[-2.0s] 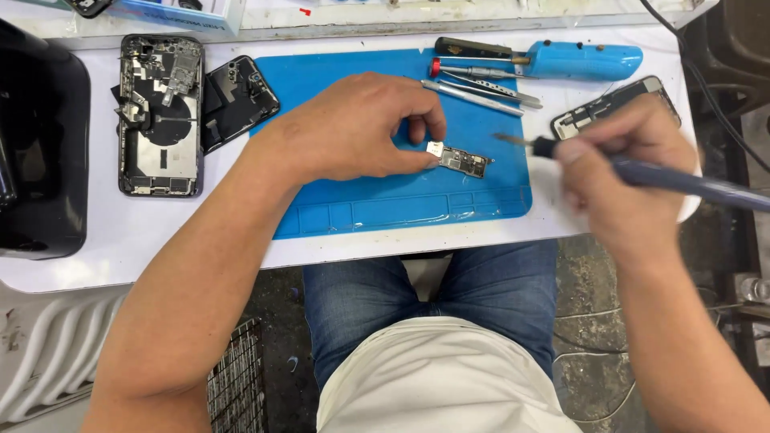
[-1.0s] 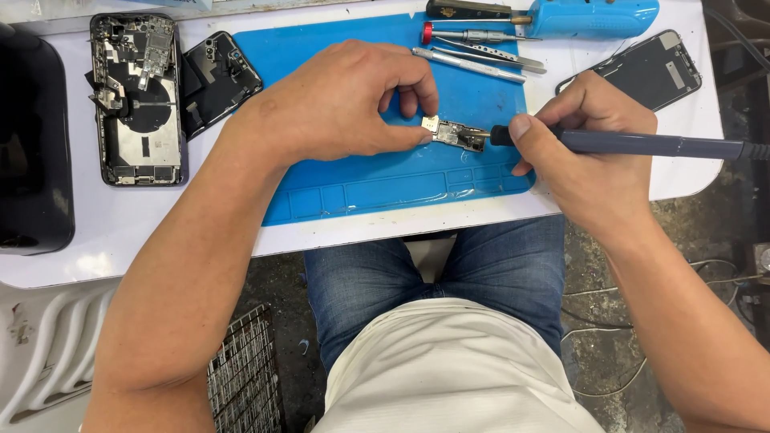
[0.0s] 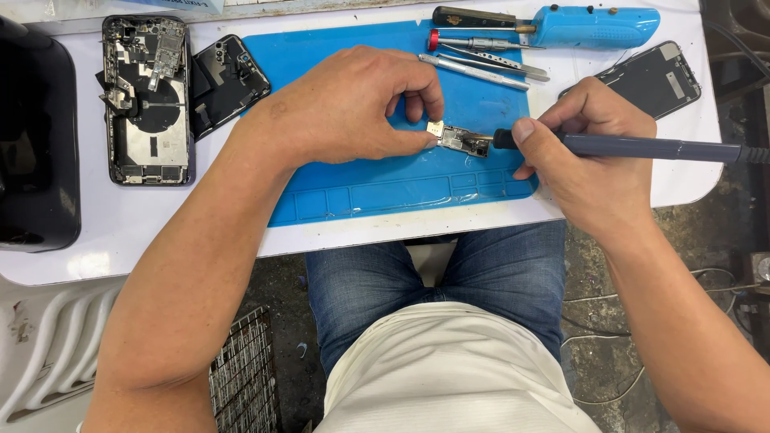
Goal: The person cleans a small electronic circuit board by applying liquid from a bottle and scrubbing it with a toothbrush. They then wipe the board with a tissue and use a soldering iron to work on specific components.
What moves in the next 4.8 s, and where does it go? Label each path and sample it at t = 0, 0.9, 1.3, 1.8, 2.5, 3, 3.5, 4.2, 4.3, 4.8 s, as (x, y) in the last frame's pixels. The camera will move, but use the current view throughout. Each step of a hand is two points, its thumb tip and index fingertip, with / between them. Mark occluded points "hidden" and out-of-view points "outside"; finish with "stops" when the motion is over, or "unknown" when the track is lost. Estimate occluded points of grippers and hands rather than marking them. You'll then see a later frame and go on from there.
soldering iron with dark gray handle: (626, 147) (630, 144) (631, 144) (629, 144) (632, 146) (634, 146) (636, 143) (633, 150) (638, 152) (657, 171)
metal tweezers: (480, 65) (480, 65) (480, 65) (480, 65) (480, 65) (480, 65) (480, 65) (480, 65) (480, 65) (439, 68)
left hand: (429, 139)/(434, 123) (432, 137)/(436, 122) (434, 139)/(438, 122) (432, 138)/(437, 120) (432, 139)/(437, 121) (432, 139)/(436, 121) (434, 145)/(437, 117) (432, 109)/(442, 101) (446, 49)/(438, 54) (538, 65)/(511, 52)
right hand: (519, 117)/(543, 141) (520, 116)/(546, 137) (521, 113)/(547, 136) (518, 112)/(544, 135) (527, 114)/(550, 139) (525, 116)/(545, 139) (531, 108)/(571, 133) (536, 108)/(558, 133) (549, 110)/(566, 134) (557, 127)/(576, 155)

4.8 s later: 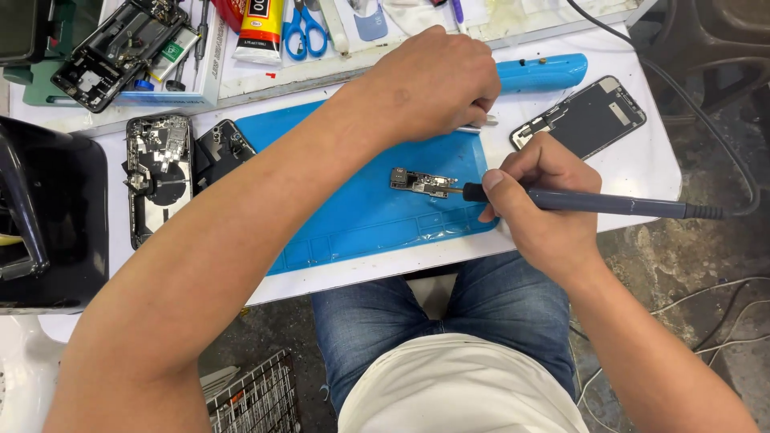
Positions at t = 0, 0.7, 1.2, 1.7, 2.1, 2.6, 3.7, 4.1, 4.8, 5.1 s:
soldering iron with dark gray handle: (580, 201) (578, 177) (583, 184) (592, 183) (591, 184) (591, 183) (552, 184) (547, 184) stops
metal tweezers: (391, 127) (318, 144) (361, 139) (400, 100) hidden hidden (371, 171) stops
silver craft knife with round handle: (424, 127) (424, 127) (424, 135) (431, 95) (439, 95) (433, 97) (416, 106) stops
left hand: (484, 112)/(451, 107) (338, 140)/(343, 128) (360, 147)/(375, 131) (384, 105)/(393, 96) (409, 108)/(420, 96) (381, 105)/(395, 100) (367, 175)/(375, 175) stops
right hand: (490, 170)/(509, 192) (489, 144)/(508, 166) (506, 151)/(520, 170) (511, 150)/(524, 168) (511, 151)/(526, 170) (513, 152)/(528, 170) (464, 157)/(487, 181) (460, 156)/(482, 183) stops

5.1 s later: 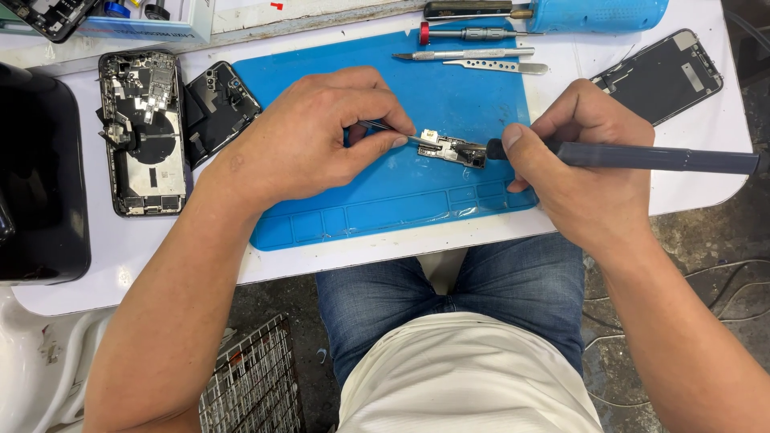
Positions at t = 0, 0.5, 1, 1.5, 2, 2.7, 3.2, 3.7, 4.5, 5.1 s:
soldering iron with dark gray handle: (620, 156) (622, 152) (624, 154) (627, 154) (625, 154) (626, 152) (625, 153) (627, 154) (630, 151) (638, 151)
right hand: (509, 122)/(535, 151) (510, 119)/(537, 148) (510, 119)/(537, 148) (515, 118)/(542, 148) (514, 119)/(540, 150) (515, 119)/(540, 151) (515, 121)/(539, 150) (516, 122)/(538, 152) (519, 117)/(546, 150) (528, 116)/(552, 151)

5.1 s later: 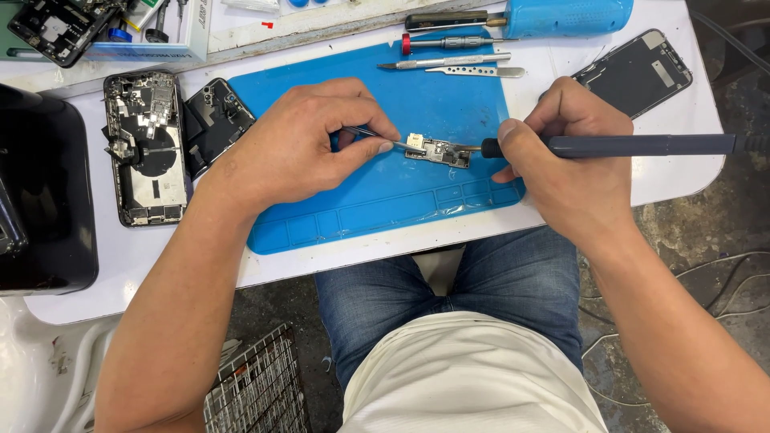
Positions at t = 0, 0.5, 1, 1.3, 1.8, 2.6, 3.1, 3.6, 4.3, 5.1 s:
soldering iron with dark gray handle: (608, 146) (602, 145) (605, 144) (605, 145) (607, 144) (637, 163) (675, 146) (626, 127) (606, 126) (602, 130)
left hand: (386, 146)/(395, 144) (388, 146)/(394, 146) (387, 145)/(394, 145) (387, 145)/(394, 145) (387, 147)/(395, 144) (385, 143)/(394, 141) (384, 138)/(397, 115) (397, 136)/(402, 134) (389, 137)/(390, 136) (391, 137)/(391, 139)
right hand: (506, 117)/(530, 149) (501, 118)/(525, 147) (503, 118)/(527, 147) (502, 121)/(525, 150) (505, 118)/(528, 144) (533, 114)/(552, 133) (591, 87)/(593, 104) (522, 113)/(545, 131) (504, 111)/(528, 141) (501, 118)/(526, 146)

